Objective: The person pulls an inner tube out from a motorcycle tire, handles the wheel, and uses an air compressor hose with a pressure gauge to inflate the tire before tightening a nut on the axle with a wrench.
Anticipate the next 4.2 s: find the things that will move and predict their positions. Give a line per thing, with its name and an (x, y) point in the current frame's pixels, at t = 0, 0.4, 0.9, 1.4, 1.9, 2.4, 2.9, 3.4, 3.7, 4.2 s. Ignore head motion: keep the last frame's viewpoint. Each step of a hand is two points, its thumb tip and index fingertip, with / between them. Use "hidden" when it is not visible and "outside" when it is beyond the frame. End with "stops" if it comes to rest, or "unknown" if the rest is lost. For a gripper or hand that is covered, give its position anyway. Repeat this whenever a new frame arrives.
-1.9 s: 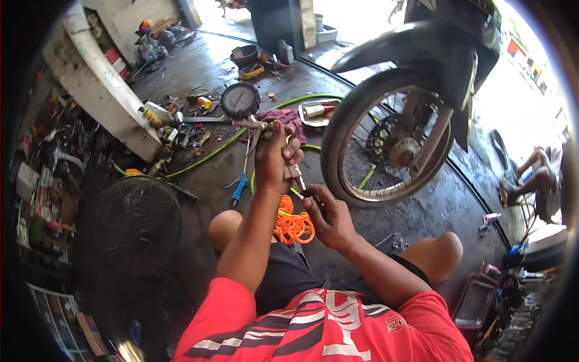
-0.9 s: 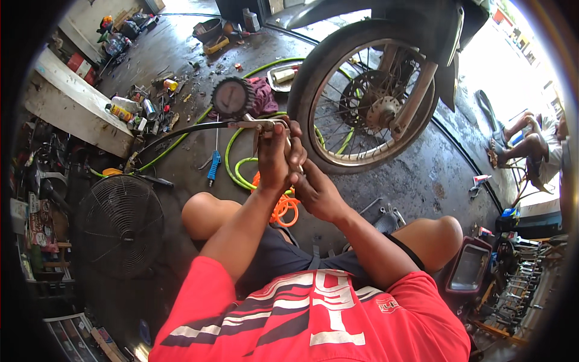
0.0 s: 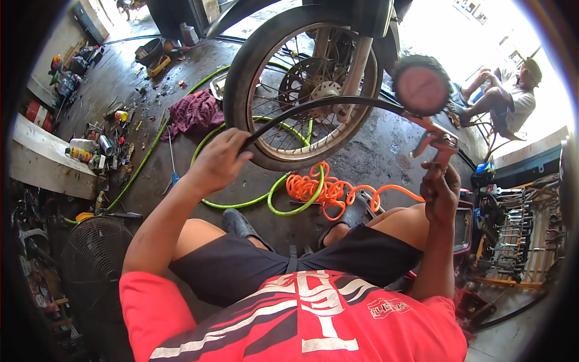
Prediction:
tire inflator with pressure gauge: (425, 122) (422, 137) (381, 136) (349, 139) (333, 128) (331, 116) (320, 128) (336, 135) (341, 138) (342, 139)
orange coiled air hose: (330, 192) (336, 189) (354, 182) (367, 184) (373, 183) (380, 185) (368, 181) (363, 179) (357, 179) (354, 179)
green air hose: (274, 201) (305, 189) (351, 185) (362, 192) (367, 193) (368, 197) (359, 194) (353, 182) (347, 181) (344, 181)
left hand: (254, 166)/(251, 131) (316, 151)/(312, 133) (320, 141)/(313, 135) (316, 141)/(310, 133) (307, 145)/(309, 138) (307, 141)/(308, 140) (309, 142)/(306, 140) (312, 145)/(310, 141) (319, 148)/(317, 141) (318, 146)/(319, 143)
right hand: (436, 168)/(429, 163) (425, 177)/(416, 180) (397, 183)/(395, 184) (384, 189)/(386, 186) (382, 186)/(385, 183) (384, 181)/(386, 176) (375, 188)/(379, 176) (377, 193)/(368, 167) (368, 177)/(363, 171) (366, 178)/(365, 169)

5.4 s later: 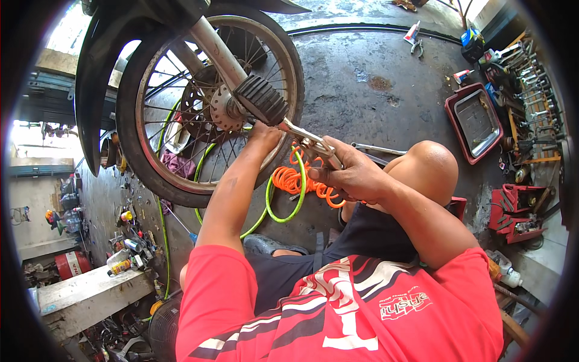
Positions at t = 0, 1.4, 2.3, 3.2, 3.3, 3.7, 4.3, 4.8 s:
tire inflator with pressure gauge: (286, 125) (287, 126) (296, 126) (314, 114) (314, 114) (317, 113) (338, 100) (346, 94)
orange coiled air hose: hidden (299, 183) (292, 183) (287, 187) (287, 187) (283, 189) (283, 196) (286, 193)
green air hose: hidden (269, 214) (260, 220) (251, 225) (252, 225) (251, 229) (264, 224) (267, 220)
left hand: (281, 134)/(279, 126) (280, 132)/(278, 125) (285, 114)/(287, 108) (278, 132)/(277, 132) (278, 133)/(277, 132) (279, 132)/(277, 133) (288, 130)/(286, 131) (292, 127)/(291, 126)

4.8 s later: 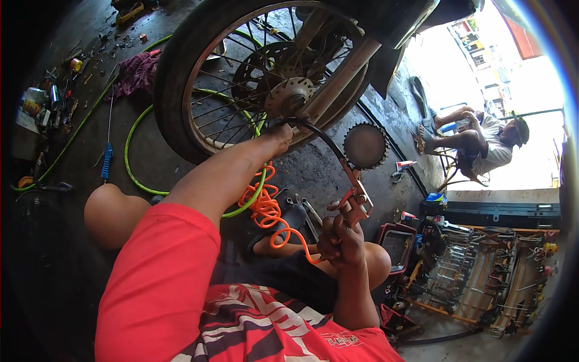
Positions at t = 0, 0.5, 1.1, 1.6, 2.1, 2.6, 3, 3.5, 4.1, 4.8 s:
tire inflator with pressure gauge: (353, 172) (351, 170) (353, 170) (335, 162) (293, 198) hidden (72, 53) (109, 110) (131, 114) (131, 114)
orange coiled air hose: (266, 207) (261, 208) (264, 208) (251, 207) (256, 220) (190, 204) (126, 180) (118, 172) stops
green air hose: (228, 214) (226, 216) (229, 215) (219, 217) (199, 207) (180, 186) (134, 147) (140, 155) (141, 183) (141, 183)
left hand: (276, 145)/(275, 143) (277, 140)/(275, 144) (279, 144)/(275, 140) (270, 136)/(269, 134) (186, 224)/(198, 183) (25, 184)/(36, 163) unknown
right hand: (344, 218)/(334, 206) (343, 218)/(332, 205) (343, 219)/(331, 202) (328, 221)/(327, 192) (283, 279)/(276, 226) (103, 222)/(95, 183) (253, 58)/(278, 50) outside/(302, 9) (297, 227)/(302, 201) (292, 222)/(294, 188)

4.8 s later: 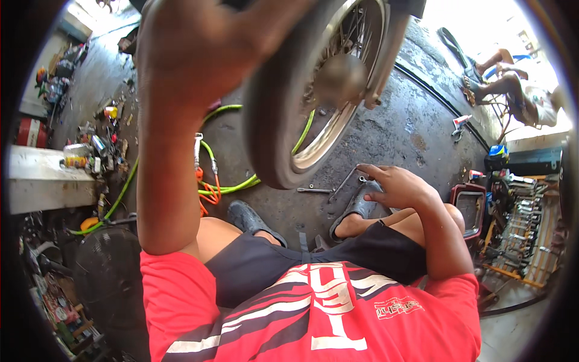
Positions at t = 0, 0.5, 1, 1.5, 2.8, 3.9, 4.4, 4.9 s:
motorcycle front wheel: (321, 81) (356, 72) (354, 68) (340, 169) (300, 62) (312, 68) (307, 71) (306, 67)
left hand: (215, 10)/outside (355, 103)/(343, 21) (365, 105)/(362, 20) (356, 44)/outside (189, 79)/(176, 67) (239, 132)/(198, 114) (247, 139)/(213, 108) (248, 168)/(233, 147)
right hand: (370, 199)/(366, 167) (401, 155)/(404, 130) (378, 116)/(381, 93) (386, 173)/(387, 146) (387, 193)/(388, 189) (458, 128)/(455, 126) (375, 160)/(367, 154) (353, 154)/(341, 144)

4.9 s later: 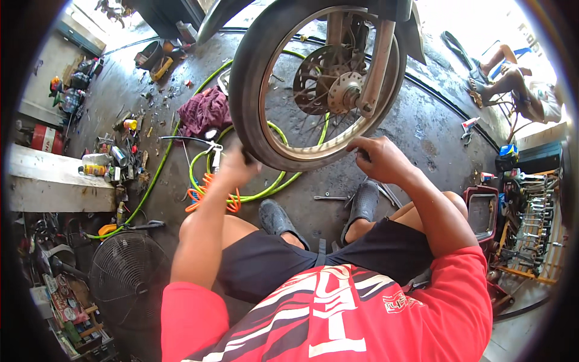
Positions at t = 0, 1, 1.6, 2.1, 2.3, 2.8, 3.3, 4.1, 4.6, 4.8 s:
left hand: (268, 174)/(253, 156) (270, 133)/(234, 113) (271, 140)/(236, 120) (270, 140)/(236, 120) (272, 140)/(237, 120) stops
right hand: (364, 158)/(353, 149) (302, 170)/(305, 149) (304, 167)/(303, 150) (303, 165)/(302, 153) (308, 154)/(305, 144) (305, 153)/(305, 145) (305, 153)/(303, 145) (310, 152)/(307, 145) stops

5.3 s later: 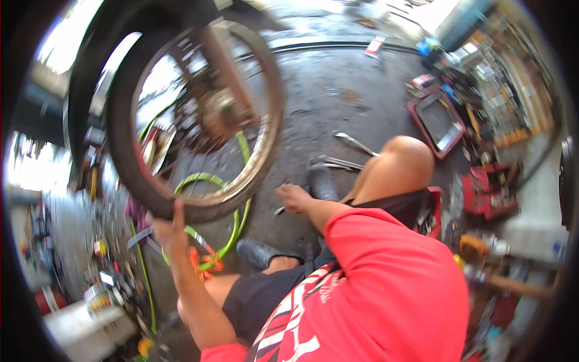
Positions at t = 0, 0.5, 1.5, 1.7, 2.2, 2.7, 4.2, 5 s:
motorcycle front wheel: (196, 118) (185, 119) (191, 111) (207, 113) (199, 128) (182, 140) (183, 141) (192, 135)
small metal wrench: hidden hidden hidden (443, 201) (255, 147) (238, 161) (238, 165) (239, 154)
left hand: (179, 203)/(153, 202) (136, 174)/(111, 193) (140, 176)/(120, 181) (151, 182)/(123, 186) (165, 169)/(135, 183) stops
right hand: (286, 202)/(277, 191) (384, 198)/(387, 193) (425, 209)/(426, 204) (437, 197)/(441, 195) (264, 147)/(261, 135) (237, 166)/(237, 158) (231, 165)/(237, 161) (232, 149)/(237, 147)

